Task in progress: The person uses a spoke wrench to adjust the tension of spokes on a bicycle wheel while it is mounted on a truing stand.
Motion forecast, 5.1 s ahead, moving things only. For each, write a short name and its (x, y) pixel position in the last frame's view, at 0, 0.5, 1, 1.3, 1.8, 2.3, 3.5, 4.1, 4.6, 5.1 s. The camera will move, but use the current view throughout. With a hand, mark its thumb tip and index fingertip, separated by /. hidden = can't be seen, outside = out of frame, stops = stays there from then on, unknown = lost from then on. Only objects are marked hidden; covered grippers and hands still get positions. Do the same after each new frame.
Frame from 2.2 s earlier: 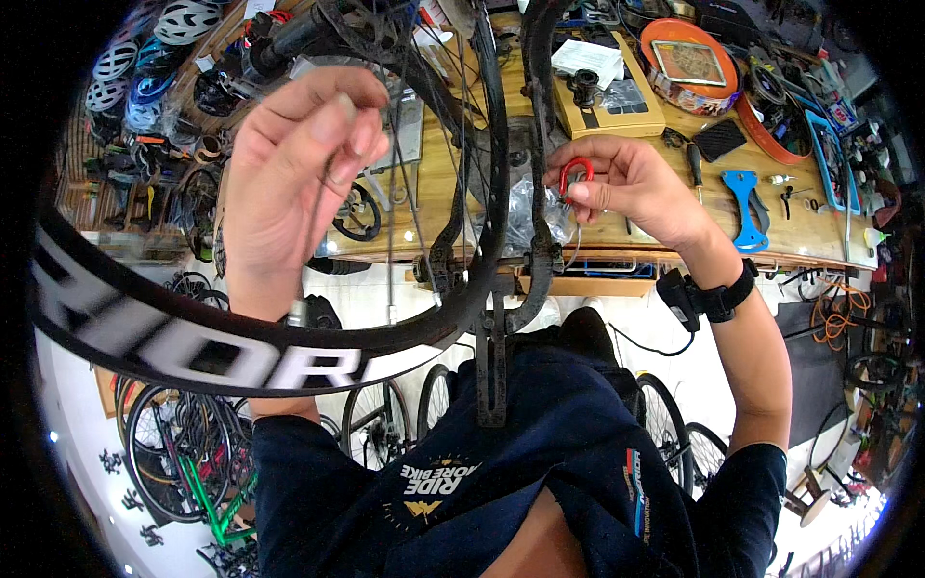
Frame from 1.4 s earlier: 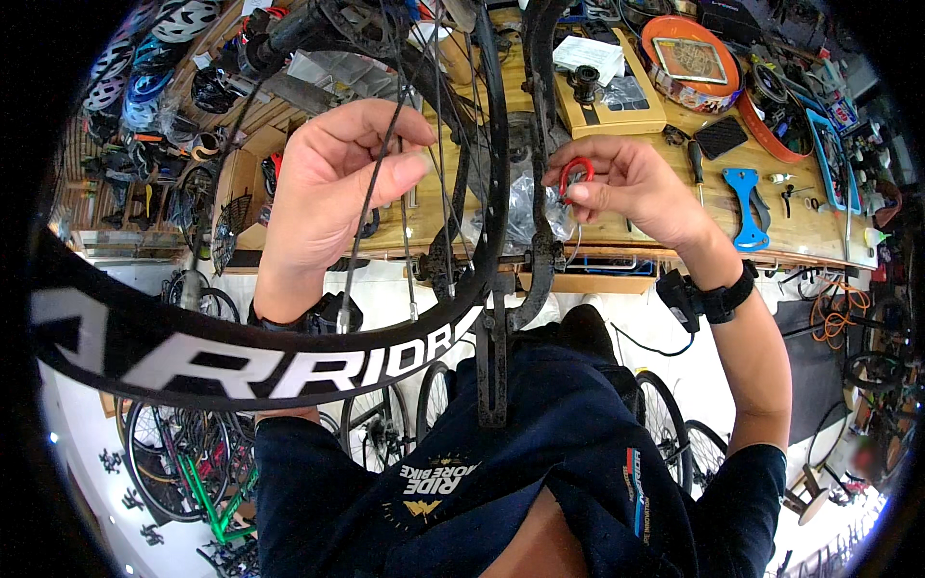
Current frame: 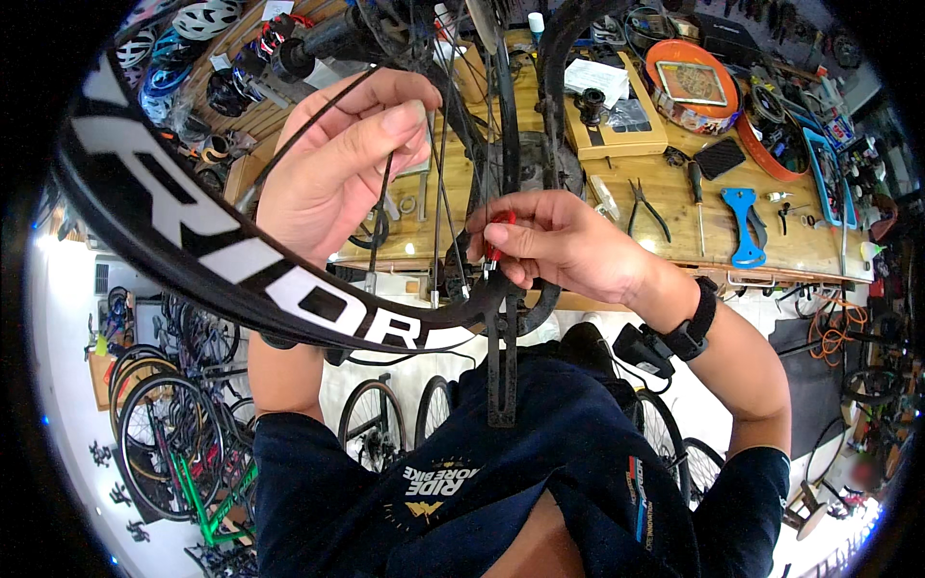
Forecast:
black spoked bicycle wheel: (311, 176) (308, 169) (316, 165) (322, 163) (314, 164) (318, 161) (322, 167) (323, 175) (327, 194) (323, 196)
red spoke wrench: (499, 236) (490, 236) (484, 237) (490, 233) (500, 197) (481, 230) (593, 185) (582, 190) (584, 194) (514, 215)
left hand: (400, 111)/(440, 92) (400, 129)/(433, 98) (390, 111)/(432, 93) (391, 131)/(428, 101) (464, 181)/(469, 150) (395, 116)/(433, 89) (468, 161)/(497, 160) (326, 84)/(442, 142) (459, 191)/(476, 155) (459, 195)/(475, 156)
right hand: (486, 234)/(470, 232) (475, 243)/(464, 243) (462, 248)/(471, 250) (469, 245)/(473, 246) (486, 219)/(490, 213) (458, 247)/(476, 250) (592, 160)/(583, 174) (576, 170)/(565, 180) (578, 176)/(568, 185) (502, 221)/(494, 209)

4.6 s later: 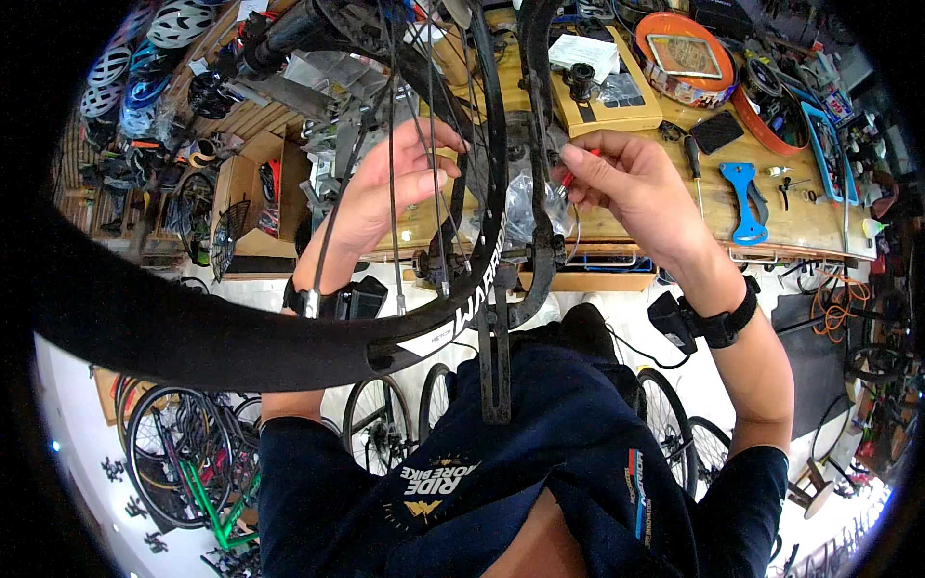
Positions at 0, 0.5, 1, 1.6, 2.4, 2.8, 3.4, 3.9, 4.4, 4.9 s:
black spoked bicycle wheel: (301, 191) (297, 193) (288, 189) (282, 171) (287, 170) (288, 182) (287, 177) (288, 172) (286, 170) (289, 181)
red spoke wrench: (575, 172) (501, 198) (496, 193) (479, 213) (458, 227) (488, 186) (484, 190) (477, 196) (436, 232) (484, 193)
left hand: (438, 176)/(457, 137) (439, 180)/(456, 138) (441, 180)/(456, 139) (436, 178)/(450, 138) (403, 161)/(443, 134) (465, 172)/(468, 137) (459, 175)/(469, 137) (458, 176)/(467, 138) (365, 142)/(441, 140) (462, 179)/(469, 144)
right hand: (568, 153)/(558, 163) (488, 205)/(479, 193) (482, 205)/(473, 188) (467, 233)/(463, 228) (424, 241)/(462, 245) (472, 208)/(480, 200) (463, 211)/(488, 208) (463, 215)/(492, 206) (394, 252)/(452, 261) (463, 215)/(489, 210)

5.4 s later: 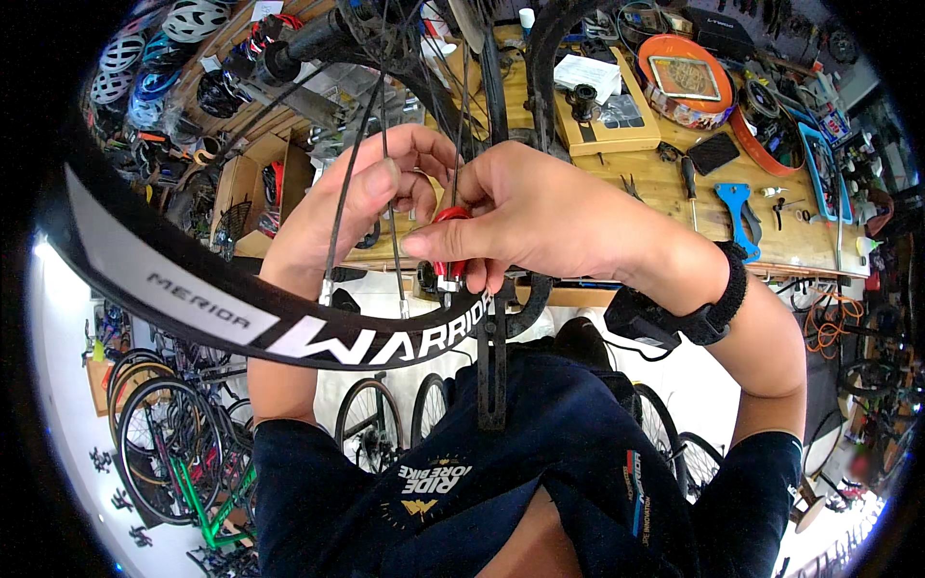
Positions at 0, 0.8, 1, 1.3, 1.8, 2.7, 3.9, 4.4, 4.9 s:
red spoke wrench: (451, 241) (488, 219) (483, 220) (497, 195) (541, 182) (491, 213) (479, 231) (473, 239) (465, 236)
left hand: (399, 169)/(452, 159) (454, 202)/(469, 166) (459, 204)/(472, 166) (466, 203)/(474, 164) (467, 170)/(466, 144) (464, 176)/(472, 137) (458, 176)/(472, 142) (448, 172)/(468, 139) (439, 169)/(461, 146)
right hand: (409, 249)/(457, 263) (464, 240)/(481, 232) (472, 245)/(479, 230) (483, 219)/(491, 201) (528, 200)/(531, 190) (488, 243)/(468, 209) (492, 242)/(453, 243) (489, 252)/(448, 250) (445, 258)/(460, 258)

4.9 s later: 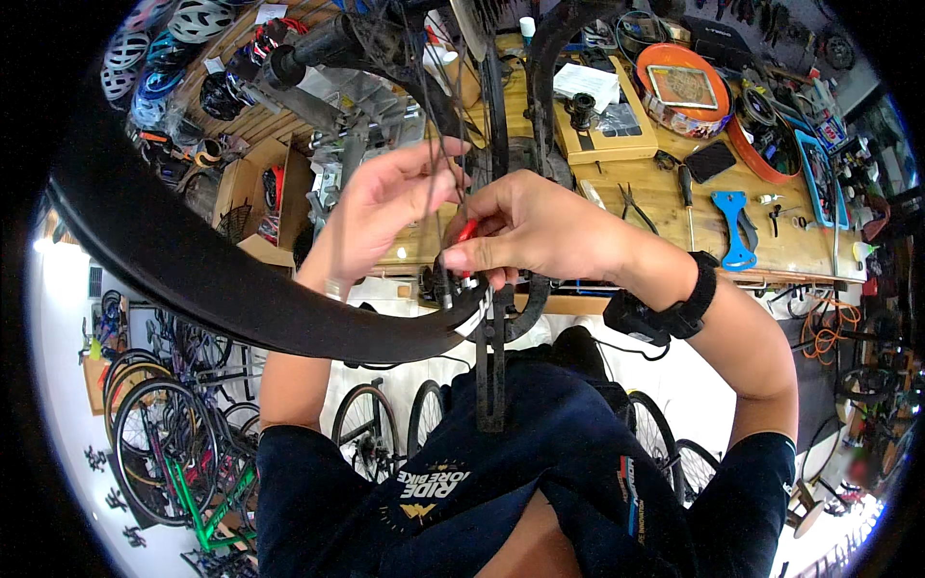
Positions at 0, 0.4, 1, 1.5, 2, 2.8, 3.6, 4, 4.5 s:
red spoke wrench: (467, 240) (447, 248) (490, 209) (469, 238) (499, 199) (622, 195) (617, 205) stops
left hand: (444, 174)/(464, 152) (416, 153)/(453, 148) (478, 181)/(479, 141) (453, 186)/(468, 151) (483, 179)/(481, 132) (384, 99)/(437, 103) (370, 126)/(423, 143) (325, 137)/(425, 147) (377, 143)/(454, 142)
right hand: (448, 260)/(461, 262) (418, 265)/(443, 263) (481, 233)/(486, 224) (440, 261)/(474, 252) (486, 220)/(506, 201) (591, 199)/(609, 199) (588, 211)/(609, 211) stops

